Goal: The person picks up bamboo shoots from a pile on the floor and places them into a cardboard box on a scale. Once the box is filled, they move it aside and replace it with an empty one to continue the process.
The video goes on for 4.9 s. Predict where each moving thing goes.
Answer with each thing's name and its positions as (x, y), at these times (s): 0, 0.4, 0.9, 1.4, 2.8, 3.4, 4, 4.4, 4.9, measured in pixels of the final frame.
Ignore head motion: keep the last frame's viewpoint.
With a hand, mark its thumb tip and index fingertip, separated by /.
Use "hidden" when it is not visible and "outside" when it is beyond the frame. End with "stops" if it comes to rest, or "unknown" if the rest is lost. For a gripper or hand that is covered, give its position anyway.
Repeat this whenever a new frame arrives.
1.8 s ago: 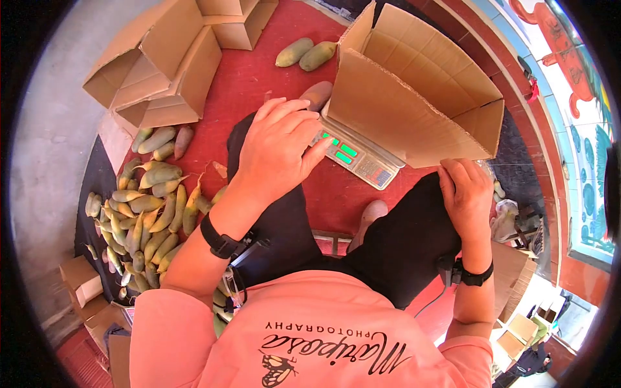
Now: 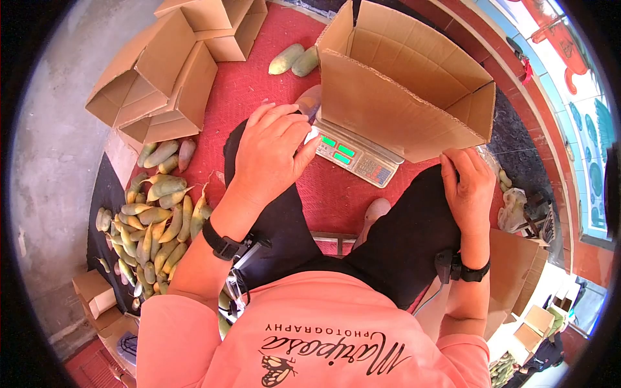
long straight green-yellow radish: hidden hidden hidden hidden hidden hidden (193, 216) (168, 73) (401, 49)
right hand: (445, 158)/(450, 158) (444, 158)/(450, 157) (453, 157)/(458, 158) (453, 156)/(456, 154) (459, 162)/(460, 158) (469, 171)/(474, 173) (472, 177)/(479, 181) (473, 176)/(480, 184) (472, 184)/(482, 186)

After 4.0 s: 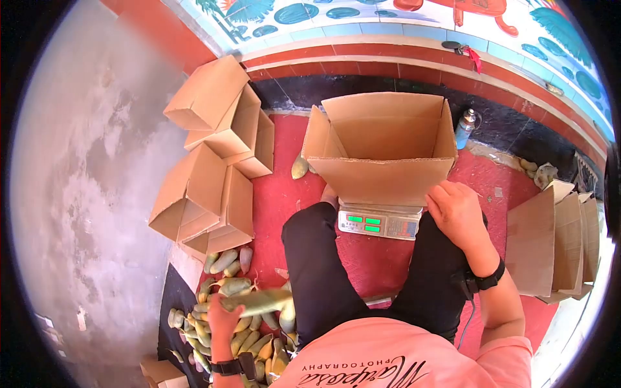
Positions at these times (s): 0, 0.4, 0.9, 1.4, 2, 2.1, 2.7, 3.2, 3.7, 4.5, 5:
open cardboard box: (380, 147) (380, 147) (380, 147) (380, 147) (390, 145) (393, 136) (385, 150) stops
long straight green-yellow radish: (257, 302) (214, 204) (361, 127) (392, 156) (388, 168) stops
tapered pale green radish: (276, 291) (276, 291) (276, 291) (276, 291) (276, 291) (276, 291) (276, 291) (276, 291) (276, 291) (309, 240) (291, 218)
left hand: (241, 309)/(223, 299) (159, 236)/(140, 222) (345, 104)/(328, 90) (388, 123)/(376, 120) (383, 140)/(377, 135) (382, 148)/(375, 139) (363, 177)/(355, 171) (362, 168)/(360, 149) (275, 212)/(273, 209) (307, 246)/(309, 232) (306, 271)/(304, 261)
right hand: (431, 199)/(438, 199) (431, 198)/(439, 201) (436, 204)/(444, 201) (443, 203)/(450, 194) (440, 196)/(446, 189) (439, 197)/(445, 190) (438, 198)/(442, 193) (432, 192)/(437, 191) (423, 191)/(423, 189) (432, 193)/(431, 189) (429, 190)/(427, 183)

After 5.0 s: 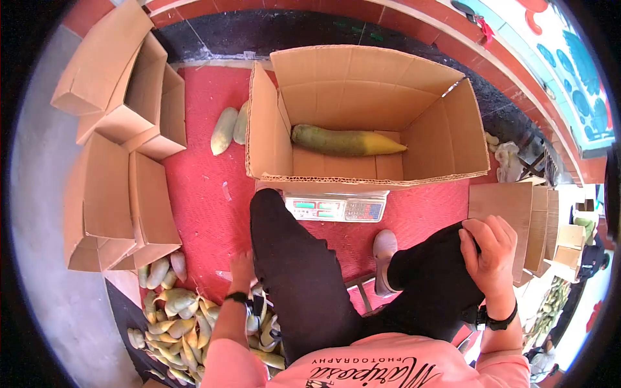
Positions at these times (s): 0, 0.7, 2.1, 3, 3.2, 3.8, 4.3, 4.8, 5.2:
tapered pale green radish: (231, 235) (118, 217) hidden hidden hidden hidden hidden hidden hidden
tapered green-yellow radish: hidden hidden hidden (211, 333) (211, 333) (211, 333) (211, 333) (211, 333) (218, 319)
short green radish with orange tip: hidden hidden hidden hidden hidden (241, 311) (223, 283) stops
green-yellow radish with long thin root: hidden hidden (260, 328) (258, 310) (266, 311) (259, 313) (253, 314) stops
left hand: (252, 268)/(248, 257) (158, 298)/(118, 260) (191, 293)/(187, 288) (255, 296)/(242, 287) (269, 299)/(257, 293) (275, 304)/(266, 295) (207, 275)/(202, 275) (222, 316)/(208, 303) (226, 322)/(216, 314)
right hand: (466, 231)/(471, 228) (470, 253)/(480, 251) (467, 250)/(472, 250) (450, 244)/(452, 240) (449, 242)/(450, 239) (445, 235)/(444, 232) (446, 234)/(445, 229) (441, 232)/(442, 228) (434, 233)/(434, 230)

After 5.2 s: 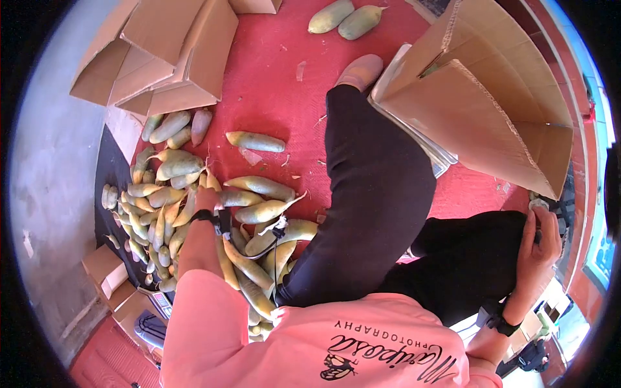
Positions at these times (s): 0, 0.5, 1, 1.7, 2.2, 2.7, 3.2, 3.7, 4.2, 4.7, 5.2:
tapered green-yellow radish: (238, 198) (279, 224) hidden hidden hidden hidden hidden hidden hidden hidden hidden
left hand: (220, 208)/(213, 196) (238, 212)/(222, 197) (469, 72)/(408, 6) (311, 96)/(311, 82) (285, 207)/(282, 190) (292, 194)/(292, 188) (288, 187)/(288, 182) (273, 194)/(275, 189) (265, 247)/(257, 236) (264, 256)/(251, 233) (263, 244)/(247, 226)
right hand: (535, 213)/(537, 210) (529, 219)/(537, 219) (543, 240)/(548, 247) (545, 238)/(549, 237) (541, 226)/(544, 222) (542, 224)/(544, 222) (543, 225)/(545, 224) (545, 231)/(547, 230) (544, 229)/(546, 224) (542, 229)/(545, 225) (543, 237)/(548, 242)

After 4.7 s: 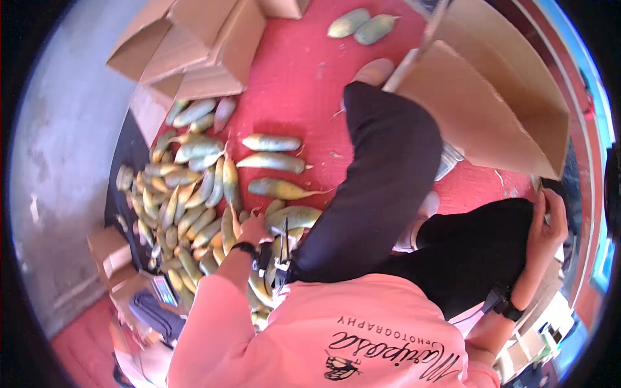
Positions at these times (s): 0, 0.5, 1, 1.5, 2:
long curved green-yellow radish: hidden (260, 241) outside (537, 63) (532, 105)
left hand: (271, 240)/(261, 217) (271, 220)/(258, 202) (163, 130)/(152, 101) (500, 40)/(476, 9) (514, 58)/(504, 38)
right hand: (543, 196)/(545, 192) (543, 199)/(549, 204) (552, 213)/(557, 220) stops

